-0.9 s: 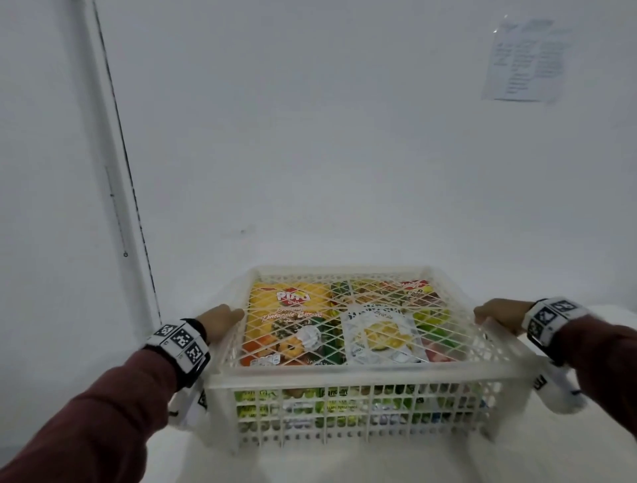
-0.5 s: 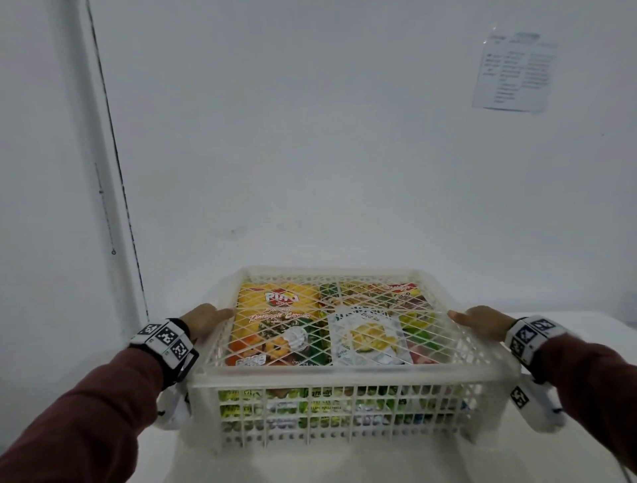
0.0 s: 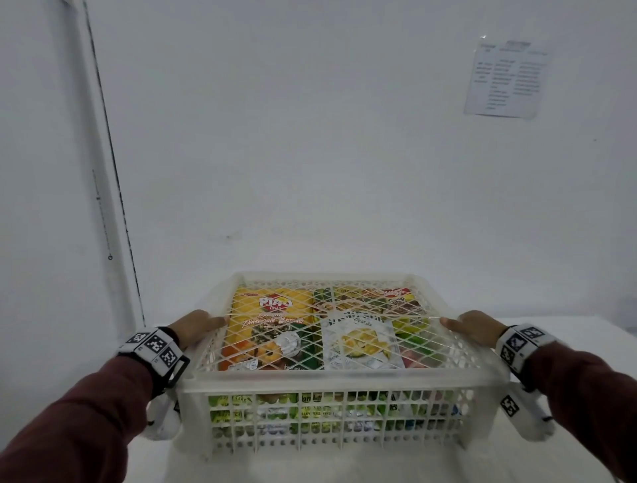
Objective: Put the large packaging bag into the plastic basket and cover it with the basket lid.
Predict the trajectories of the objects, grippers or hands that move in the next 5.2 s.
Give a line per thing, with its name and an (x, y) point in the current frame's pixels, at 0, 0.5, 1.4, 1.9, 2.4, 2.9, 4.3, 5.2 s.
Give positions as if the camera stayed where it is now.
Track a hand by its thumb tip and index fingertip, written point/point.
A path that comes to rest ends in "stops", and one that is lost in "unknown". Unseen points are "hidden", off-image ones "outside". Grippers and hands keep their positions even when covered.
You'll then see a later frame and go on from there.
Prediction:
white lidded plastic basket of snack bags: (336, 362) (331, 364) (409, 395) outside outside outside outside outside
left hand: (235, 318)/(208, 332) (229, 320)/(210, 337) (281, 324)/(268, 335) (475, 345)/(464, 358) outside outside outside outside
right hand: (440, 310)/(470, 327) (445, 320)/(464, 332) (570, 375)/(593, 379) outside unknown

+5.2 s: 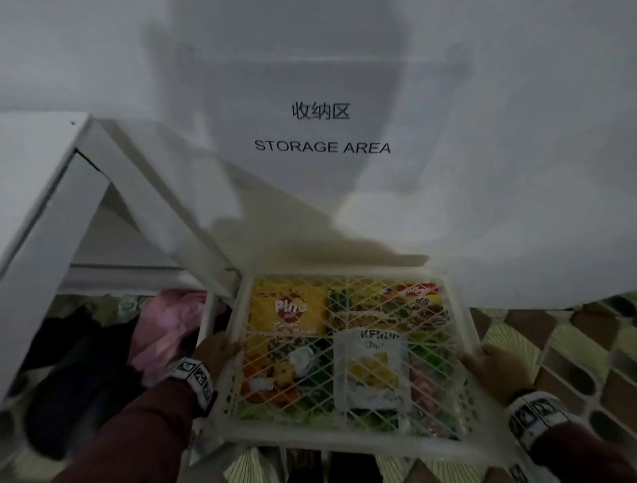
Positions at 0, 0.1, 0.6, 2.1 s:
white lidded plastic basket of snack bags: (348, 364) (345, 358) (338, 332) (338, 338)
left hand: (245, 340)/(232, 350) (245, 340)/(233, 347) (247, 325)/(235, 334) (241, 338)/(235, 339)
right hand: (460, 358)/(475, 368) (449, 351)/(466, 357) (421, 333)/(434, 339) (421, 321)/(439, 325)

